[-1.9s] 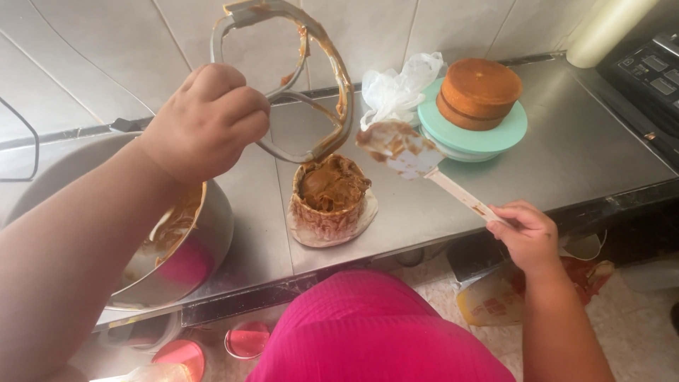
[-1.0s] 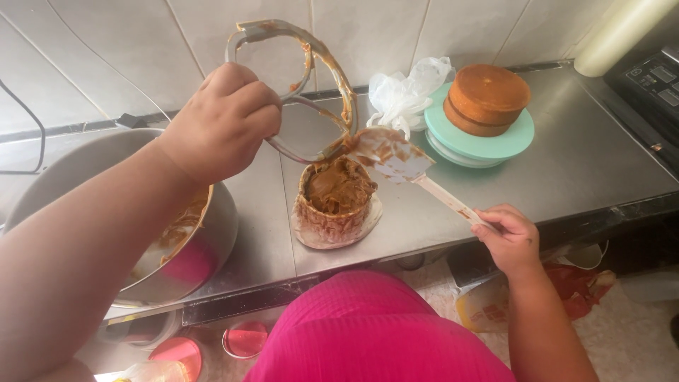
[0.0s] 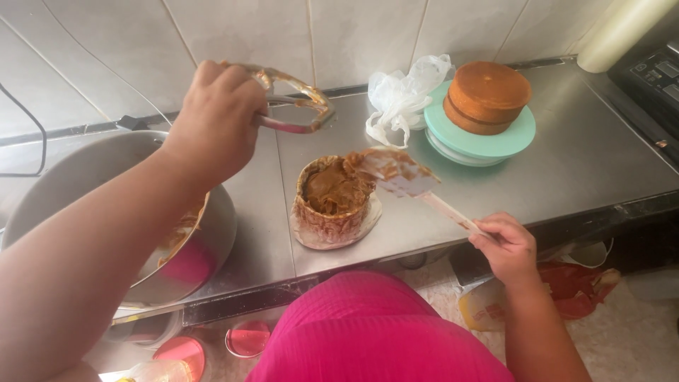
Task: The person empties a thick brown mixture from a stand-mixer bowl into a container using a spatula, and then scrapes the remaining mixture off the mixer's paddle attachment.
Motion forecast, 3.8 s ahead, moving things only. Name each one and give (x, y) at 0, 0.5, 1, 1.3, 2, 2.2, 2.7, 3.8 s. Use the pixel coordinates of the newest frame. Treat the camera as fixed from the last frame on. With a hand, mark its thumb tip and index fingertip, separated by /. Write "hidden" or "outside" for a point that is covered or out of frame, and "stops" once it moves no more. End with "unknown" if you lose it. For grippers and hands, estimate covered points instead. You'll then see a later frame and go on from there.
metal mixer paddle attachment: (284, 98) (276, 91) (275, 97) (277, 103) (269, 132) (270, 139) (276, 145) (292, 129)
white spatula: (426, 194) (420, 180) (412, 166) (411, 163) (437, 164) (448, 164) (457, 131) (426, 140)
left hand: (246, 111)/(256, 119) (238, 107)/(234, 109) (236, 119)/(223, 117) (234, 129)/(218, 132) (229, 168)/(224, 169) (232, 178)/(227, 177) (240, 177)/(238, 180) (262, 160)/(253, 165)
right hand: (470, 234)/(475, 227) (477, 226)/(481, 218) (477, 179)/(472, 171) (471, 174)/(469, 169) (502, 166)/(499, 163) (512, 167)/(509, 166) (541, 139)/(544, 141) (561, 132)/(528, 145)

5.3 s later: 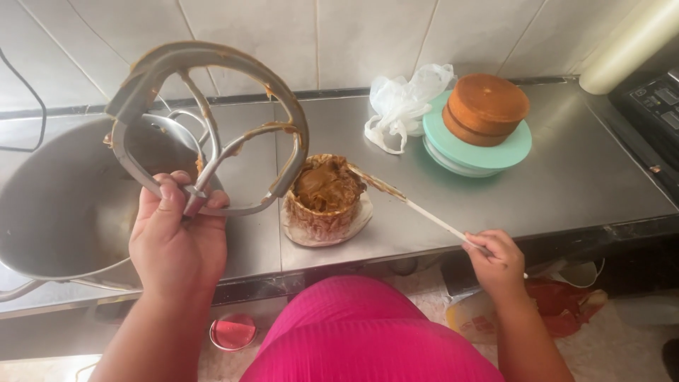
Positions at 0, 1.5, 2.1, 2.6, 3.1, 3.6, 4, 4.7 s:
metal mixer paddle attachment: (210, 129) (501, 97) (484, 101) stops
white spatula: (417, 208) (617, 248) (515, 169) (371, 210) (259, 198) (201, 151) (229, 198) (231, 251)
steel mixer bowl with handles: (95, 202) (95, 202) (95, 202) (167, 180) (169, 187) (180, 197) (178, 209) (172, 215)
left hand: (168, 185)/(170, 187) (497, 141)/(520, 108) (35, 278)/outside (50, 222)/(15, 240) (32, 184)/(11, 179) (56, 195)/(17, 197) (60, 203)/(17, 205) (76, 221)/(32, 233)
right hand: (463, 242)/(466, 236) (598, 309)/(616, 308) (509, 244)/(508, 234) (413, 269)/(417, 247) (350, 232)/(298, 199) (248, 164)/(230, 153) (272, 207)/(259, 196) (285, 276)/(267, 263)

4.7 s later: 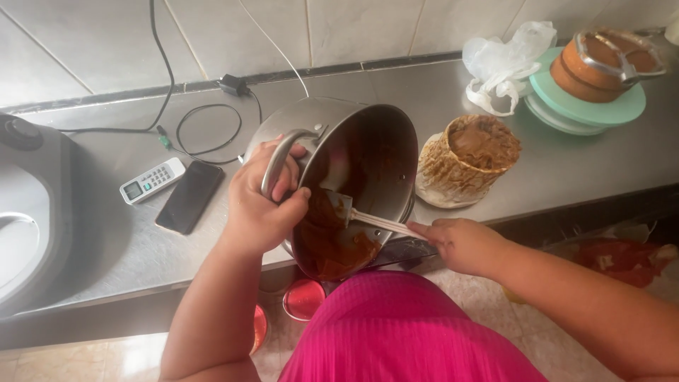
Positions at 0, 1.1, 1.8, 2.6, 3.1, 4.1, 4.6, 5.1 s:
white spatula: (373, 221) (363, 205) (531, 131) (507, 161) (494, 174) (508, 221) (556, 240) (517, 180)
steel mixer bowl with handles: (342, 186) (322, 159) (311, 141) (306, 143) stops
container lined with a plastic bag: (467, 161) (467, 161) (467, 161) (467, 161) (468, 166) (509, 170) (515, 166) (472, 170)
left hand: (308, 190)/(280, 203) (261, 176)/(239, 201) (267, 164)/(233, 150) (409, 191)/(406, 198) (430, 184)/(459, 182) (488, 194)/(520, 152) (491, 191)/(524, 151) (434, 187)/(466, 173)
right hand: (436, 240)/(411, 229) (446, 244)/(421, 222) (601, 202)/(588, 170) (554, 210)/(554, 188) (533, 235)/(531, 209) (575, 299)/(555, 265) (653, 320)/(627, 282) (548, 247)/(551, 221)

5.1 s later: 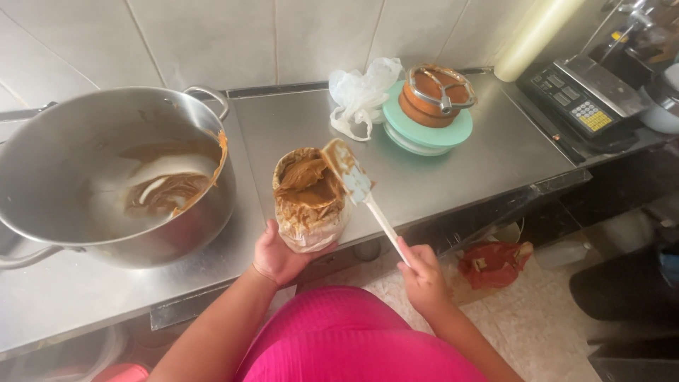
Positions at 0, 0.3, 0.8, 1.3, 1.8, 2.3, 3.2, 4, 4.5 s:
white spatula: (371, 204) (368, 221) (431, 208) (345, 143) (327, 148) (333, 153) (366, 161) (323, 148) (357, 143)
left hand: (269, 221)/(313, 203) (273, 222)/(316, 201) (262, 219)/(301, 204) (275, 233)/(289, 209) (234, 223)/(277, 209) (237, 201)/(288, 187) (239, 206)/(285, 186) stops
right hand: (403, 265)/(400, 241) (408, 280)/(398, 254) (459, 274)/(456, 245) (401, 168)/(389, 154) (378, 160)/(365, 149) (382, 164)/(370, 153) (419, 171)/(405, 160) (377, 153)/(364, 147) (408, 147)/(395, 142)

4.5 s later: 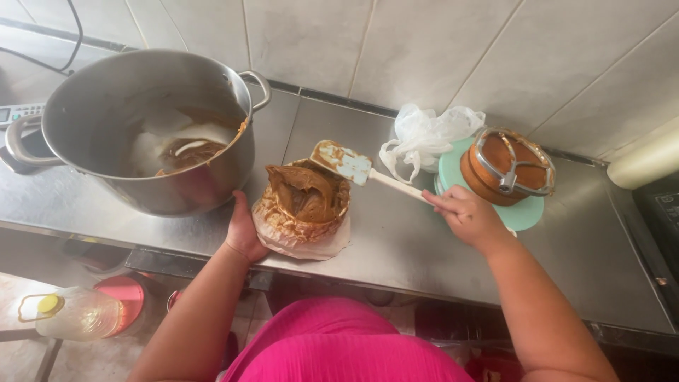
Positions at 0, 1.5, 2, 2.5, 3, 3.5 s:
white spatula: (384, 179) (360, 183) (385, 161) (452, 177) (366, 173) (193, 142)
steel mixer bowl with handles: (150, 132) (150, 132) (150, 132) (150, 132) (113, 129) (47, 152)
left hand: (235, 189)/(291, 189) (234, 188)/(291, 188) (234, 189)/(292, 190) (63, 194)/(69, 184) (15, 143)/outside outside
right hand: (436, 206)/(424, 196) (400, 240)/(394, 221) (425, 218)/(416, 196) (466, 251)/(461, 218) (395, 253)/(399, 209) (294, 198)/(243, 164)

